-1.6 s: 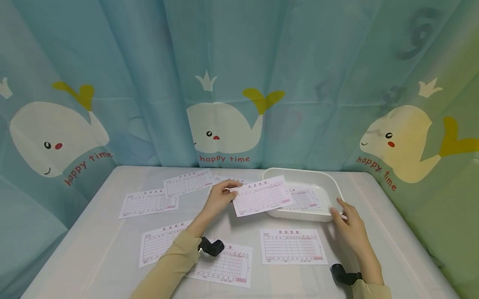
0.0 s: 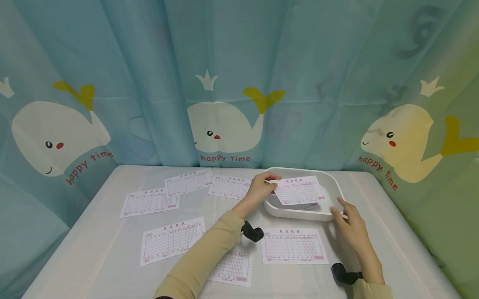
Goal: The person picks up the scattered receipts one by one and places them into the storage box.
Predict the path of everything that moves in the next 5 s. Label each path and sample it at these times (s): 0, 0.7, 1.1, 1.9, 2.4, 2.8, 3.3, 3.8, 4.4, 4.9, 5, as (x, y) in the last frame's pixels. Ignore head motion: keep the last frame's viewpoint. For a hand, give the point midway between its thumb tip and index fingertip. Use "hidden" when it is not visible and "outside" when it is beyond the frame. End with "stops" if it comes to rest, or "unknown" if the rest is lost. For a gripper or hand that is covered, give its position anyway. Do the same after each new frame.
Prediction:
left hand: (279, 182) (285, 179) (279, 175) (263, 180) (259, 195) (263, 211) (264, 222) (267, 233) (269, 237) stops

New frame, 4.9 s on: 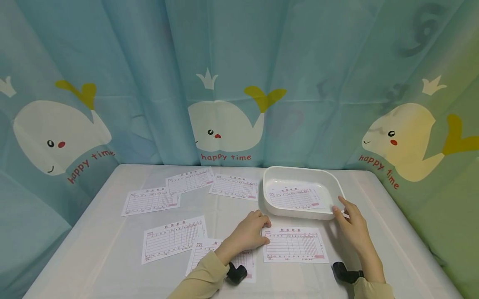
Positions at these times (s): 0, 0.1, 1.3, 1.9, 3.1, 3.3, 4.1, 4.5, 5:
pink-printed paper receipt: (294, 245) (294, 245) (291, 238) (286, 229) (282, 221) (284, 219) (294, 202) (297, 194) (299, 188)
left hand: (269, 236) (269, 237) (271, 228) (268, 217) (265, 209) (267, 205) (274, 190) (281, 182) (286, 176)

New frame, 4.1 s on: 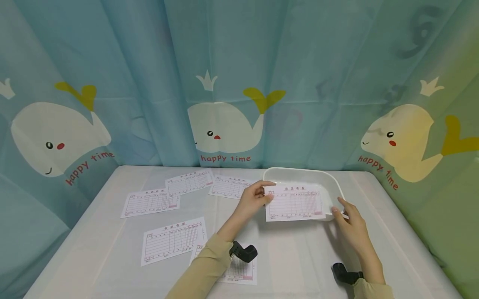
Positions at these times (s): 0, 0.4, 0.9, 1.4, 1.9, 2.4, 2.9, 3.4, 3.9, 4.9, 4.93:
pink-printed paper receipt: (294, 203) (297, 195) (299, 189) (301, 188) (302, 192) (301, 192) (296, 195) stops
left hand: (274, 191) (280, 184) (285, 177) (290, 175) (290, 177) (285, 174) (280, 173) (271, 177) (261, 186) (229, 220) (228, 221)

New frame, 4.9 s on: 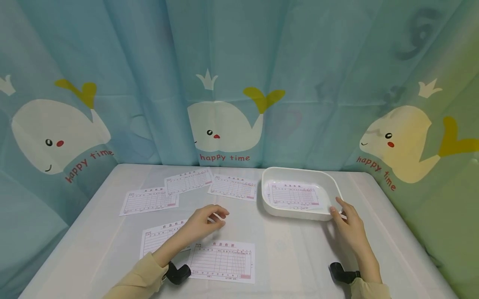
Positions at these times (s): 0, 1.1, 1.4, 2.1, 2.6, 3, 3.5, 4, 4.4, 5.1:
pink-printed paper receipt: (222, 260) (222, 260) (222, 260) (218, 262) (218, 262) (218, 260) (224, 251) (230, 244) (240, 237) (255, 218)
left hand: (226, 220) (204, 244) (203, 245) (202, 246) (202, 249) (202, 244) (208, 236) (212, 230) (221, 223) (234, 206)

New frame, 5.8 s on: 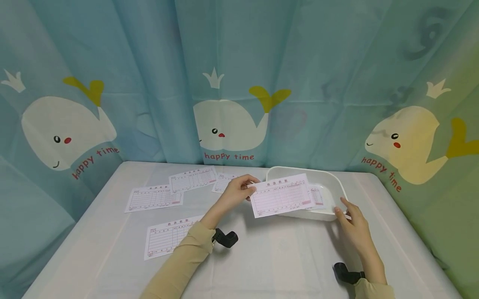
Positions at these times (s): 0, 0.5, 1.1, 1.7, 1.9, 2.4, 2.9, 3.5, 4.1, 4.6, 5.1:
pink-printed paper receipt: (281, 195) (291, 191) (298, 188) (300, 191) (300, 191) (301, 191) (297, 197) stops
left hand: (258, 187) (269, 181) (279, 176) (286, 176) (288, 176) (287, 174) (281, 172) (267, 179) (248, 188) (232, 199) (211, 209)

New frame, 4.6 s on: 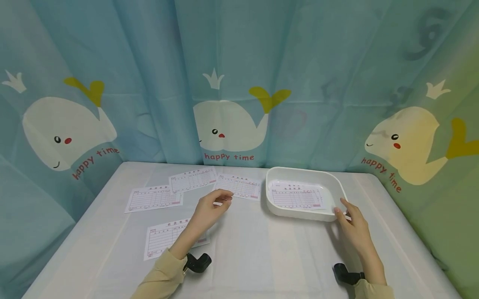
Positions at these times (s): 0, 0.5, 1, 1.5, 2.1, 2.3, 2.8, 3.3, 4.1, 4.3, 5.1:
pink-printed paper receipt: (165, 238) (165, 238) (165, 238) (165, 238) (165, 238) (165, 238) (177, 237) (177, 236) (182, 230) (184, 227) (201, 221)
left hand: (231, 199) (211, 209) (190, 213) (167, 212) (158, 227) (156, 230) (155, 232) (155, 233) (156, 224) (159, 220) (177, 212)

